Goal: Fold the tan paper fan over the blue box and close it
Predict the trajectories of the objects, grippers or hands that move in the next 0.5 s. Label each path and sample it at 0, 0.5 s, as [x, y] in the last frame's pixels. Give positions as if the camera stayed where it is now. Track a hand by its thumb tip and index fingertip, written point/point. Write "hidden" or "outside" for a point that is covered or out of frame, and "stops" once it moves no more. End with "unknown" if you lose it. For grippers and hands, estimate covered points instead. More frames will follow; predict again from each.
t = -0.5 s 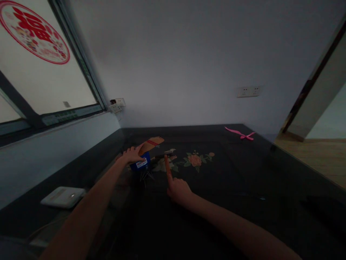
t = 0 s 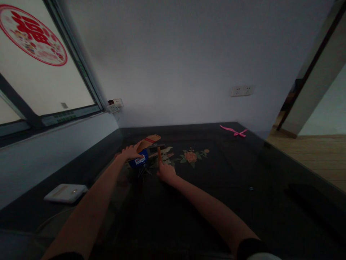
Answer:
wooden-handled hammer: [160, 160] [161, 168]
left hand: [144, 157]/[140, 142] [172, 152]/[172, 144]
right hand: [157, 173]/[158, 168] [181, 171]/[181, 166]

